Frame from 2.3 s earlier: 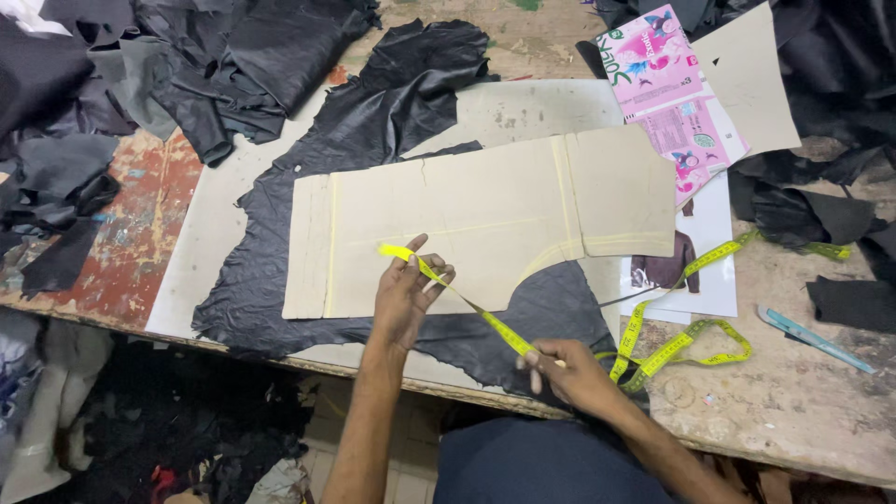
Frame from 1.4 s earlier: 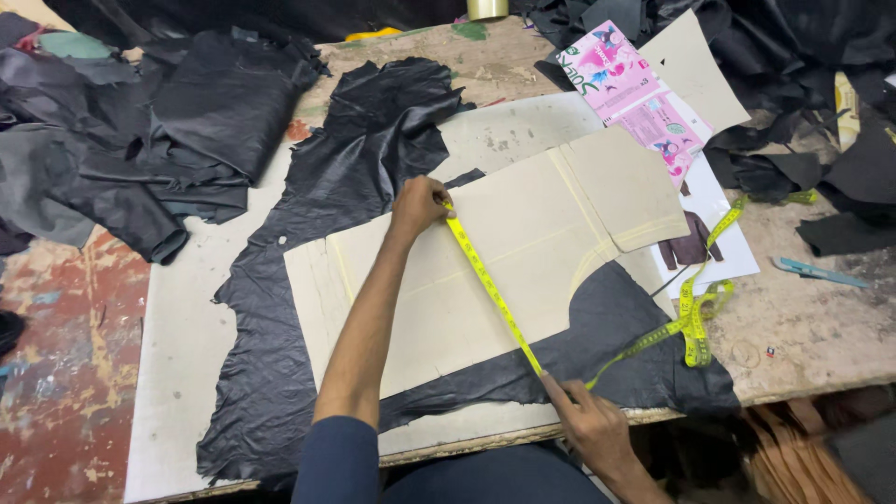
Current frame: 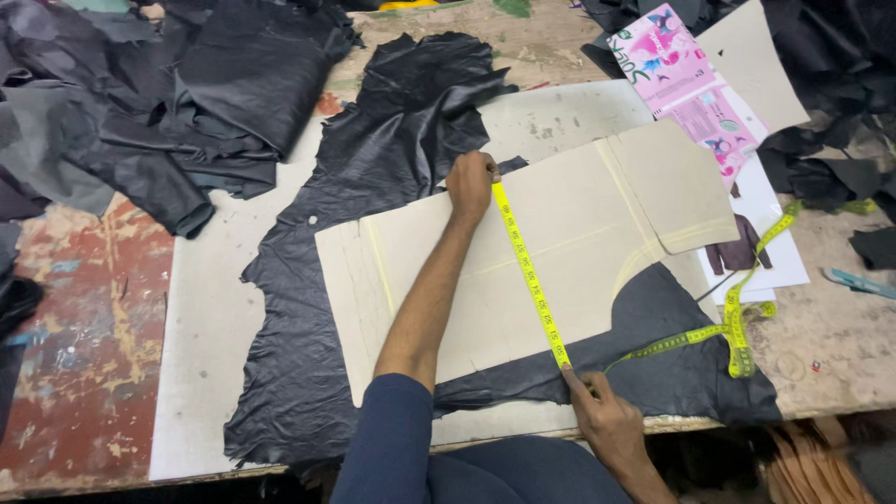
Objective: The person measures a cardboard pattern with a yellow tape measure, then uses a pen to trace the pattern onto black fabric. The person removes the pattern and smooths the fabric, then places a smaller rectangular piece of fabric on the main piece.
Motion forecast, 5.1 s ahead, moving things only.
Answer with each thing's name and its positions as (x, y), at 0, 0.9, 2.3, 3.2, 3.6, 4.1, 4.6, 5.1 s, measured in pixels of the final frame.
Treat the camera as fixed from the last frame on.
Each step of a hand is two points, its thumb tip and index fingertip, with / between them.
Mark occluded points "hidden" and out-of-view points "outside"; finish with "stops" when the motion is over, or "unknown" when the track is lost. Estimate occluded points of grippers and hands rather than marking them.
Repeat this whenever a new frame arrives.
left hand: (496, 166)/(496, 168) (497, 180)/(501, 177) (517, 275)/(493, 183) (522, 277)/(495, 186) (529, 269)/(499, 180) (535, 269)/(507, 177) (529, 244)/(515, 217) (534, 244)/(521, 217)
right hand: (579, 392)/(568, 366) (574, 391)/(567, 366) (572, 392)/(568, 369) (573, 393)/(571, 369) (578, 391)/(575, 365) (590, 386)/(588, 360) stops

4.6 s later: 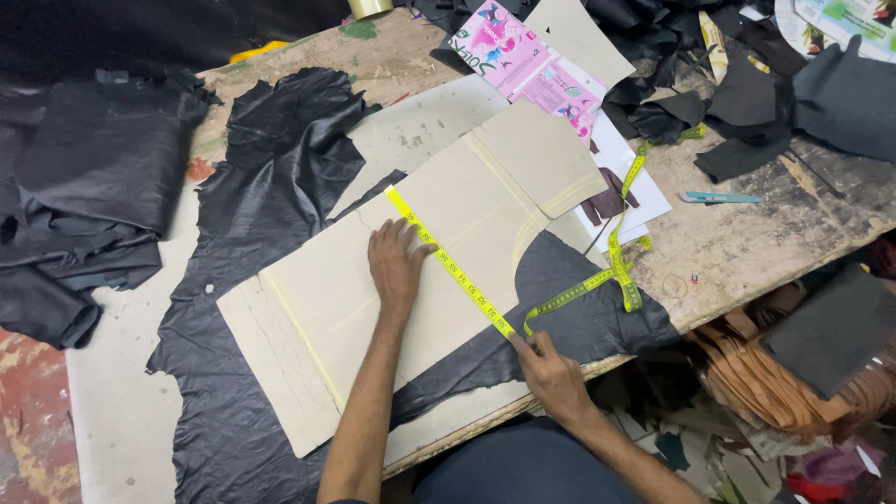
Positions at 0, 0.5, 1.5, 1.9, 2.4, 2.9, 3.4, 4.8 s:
left hand: (432, 247)/(412, 227) (435, 246)/(417, 225) (453, 257)/(418, 218) (456, 258)/(418, 215) (463, 258)/(418, 208) (465, 266)/(418, 205) (467, 266)/(415, 199) (468, 285)/(411, 197)

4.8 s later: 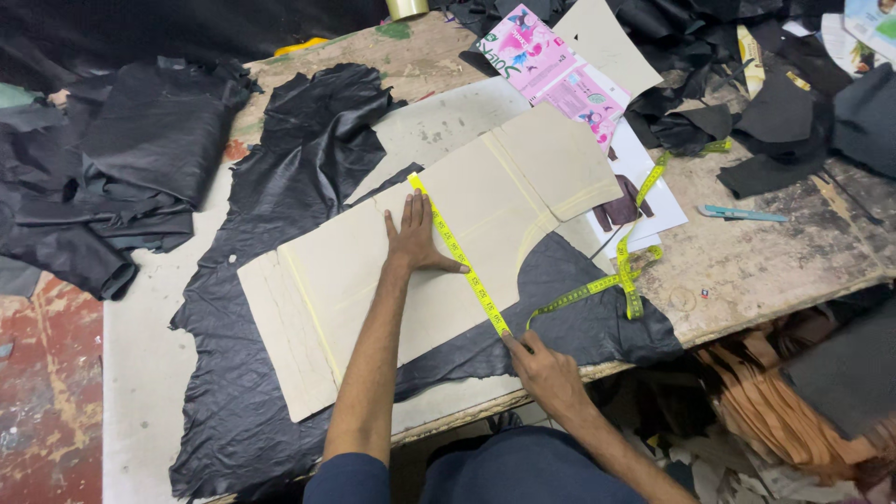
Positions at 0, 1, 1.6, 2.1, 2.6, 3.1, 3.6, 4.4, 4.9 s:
yellow tape measure: (567, 300) (572, 298) (573, 299) (573, 305) (577, 315) (573, 325) (569, 334) (571, 326) (574, 320)
white sheet with jacket photos: (634, 189) (634, 189) (636, 197) (630, 193) (634, 206) (636, 205) (639, 209) (645, 194) (645, 194)
pale yellow tailor's chalk: hidden hidden hidden hidden hidden hidden hidden (643, 289) (545, 332)
left hand: (471, 279)/(424, 190) (468, 280)/(423, 194) (466, 282)/(420, 197) (462, 289)/(418, 205) (460, 298)/(416, 215) (452, 302)/(412, 216) (447, 307)/(406, 222) (454, 301)/(411, 219) (457, 300)/(416, 217)
right hand: (514, 357)/(505, 334) (552, 387)/(542, 381) (664, 214)/(660, 218) (625, 212)/(642, 195) (651, 232)/(699, 215) (679, 246)/(690, 250) (680, 262)/(692, 270) (633, 298)/(636, 265) (546, 341)/(548, 319)

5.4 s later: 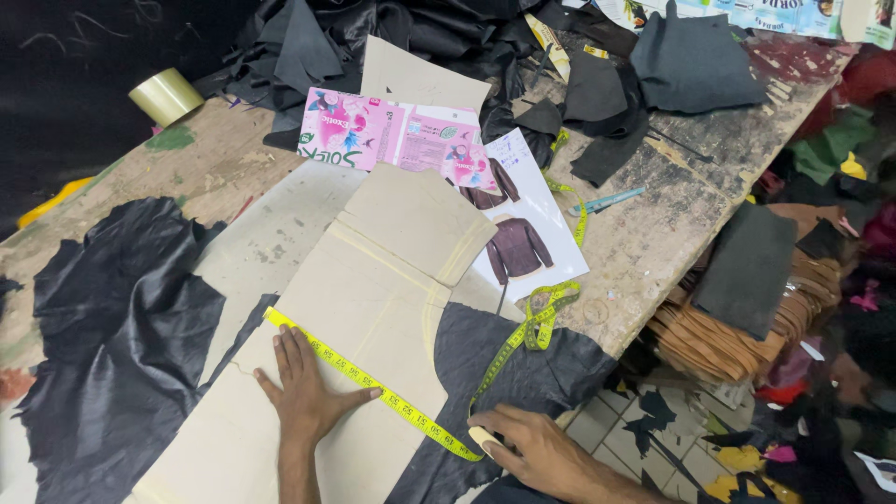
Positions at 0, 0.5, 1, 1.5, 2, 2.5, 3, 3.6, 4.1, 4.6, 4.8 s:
yellow tape measure: (503, 357) (501, 349) (505, 341) (511, 339) (515, 339) (516, 341) (524, 330) (503, 397) (520, 332) (514, 331) (503, 347)
pale yellow tailor's chalk: (483, 438) (500, 449) (451, 421) (435, 405) (429, 403) (382, 376) (324, 328) (284, 301) (338, 335) (442, 412) (450, 454)
left hand: (380, 401)/(292, 335) (384, 389)/(292, 325) (388, 382)/(295, 320) (392, 381)/(301, 317) (396, 384)/(304, 318) (396, 385)/(303, 320) (396, 383)/(307, 319) (398, 383)/(302, 321) (395, 381)/(303, 318) (394, 377)/(309, 310) (393, 381)/(318, 316)
right hand: (489, 449)/(476, 420) (506, 461)/(494, 426) (453, 432)/(446, 404) (438, 416)/(427, 394) (436, 416)/(423, 394) (388, 387)/(379, 365) (333, 337)/(323, 322) (285, 308)/(275, 296) (339, 342)/(330, 327) (450, 420)/(442, 403) (463, 450)/(454, 434)

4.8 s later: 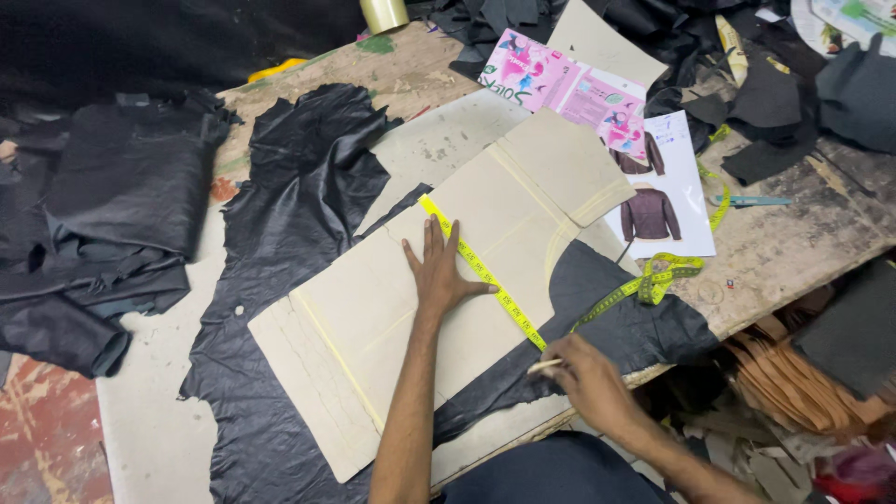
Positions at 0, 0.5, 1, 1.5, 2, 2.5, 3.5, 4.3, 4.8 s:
yellow tape measure: (605, 305) (620, 263) (784, 185) stops
large beige cardboard pattern: (448, 280) (448, 280) (455, 272) (450, 272) (440, 279) (441, 297) (422, 359) (451, 364) (491, 354)
pale yellow tailor's chalk: (545, 365) (655, 223) (659, 188) (622, 176) (600, 188) (605, 265) (619, 307) (614, 190) (614, 190)
left hand: (498, 299)/(453, 222) (406, 349)/(366, 339) (340, 428)/(292, 443) (389, 373)/(353, 399) (378, 395)/(357, 419) (372, 337)/(334, 323) (417, 308)/(393, 272) (387, 386)/(387, 384) (427, 392)/(410, 391)
right hand: (557, 365)/(553, 349) (678, 224)/(662, 220) (649, 181)/(652, 174) (606, 169)/(603, 175) (592, 180)/(592, 181) (607, 271)/(607, 267) (622, 312)/(626, 307) (606, 325)/(600, 316) (609, 407)/(610, 370)

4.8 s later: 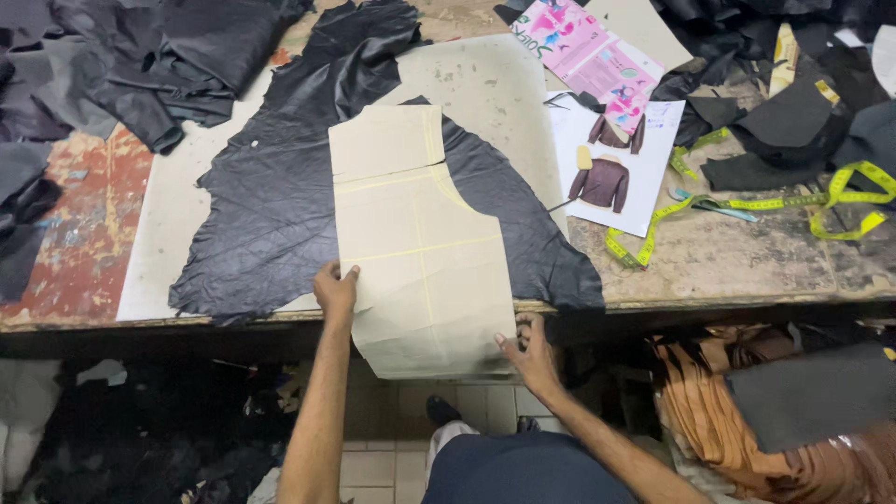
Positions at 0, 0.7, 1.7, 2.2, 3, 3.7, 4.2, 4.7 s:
large beige cardboard pattern: (423, 259) (488, 261) (484, 252) (471, 249) (472, 251) (471, 252) (367, 293) (345, 316)
left hand: (358, 262)/(347, 259) (384, 270)/(378, 257) (412, 300)/(388, 231) (395, 265)/(376, 220) (399, 270)/(378, 227) (361, 274)/(340, 260) (451, 399)/(448, 390) (279, 390)/(251, 384)
right hand: (495, 337)/(517, 315) (589, 261)/(585, 234) (576, 255)/(573, 227) (560, 273)/(563, 243) (562, 272)/(563, 241) (555, 271)/(549, 254) (403, 361)/(395, 353) (490, 291)/(486, 262)

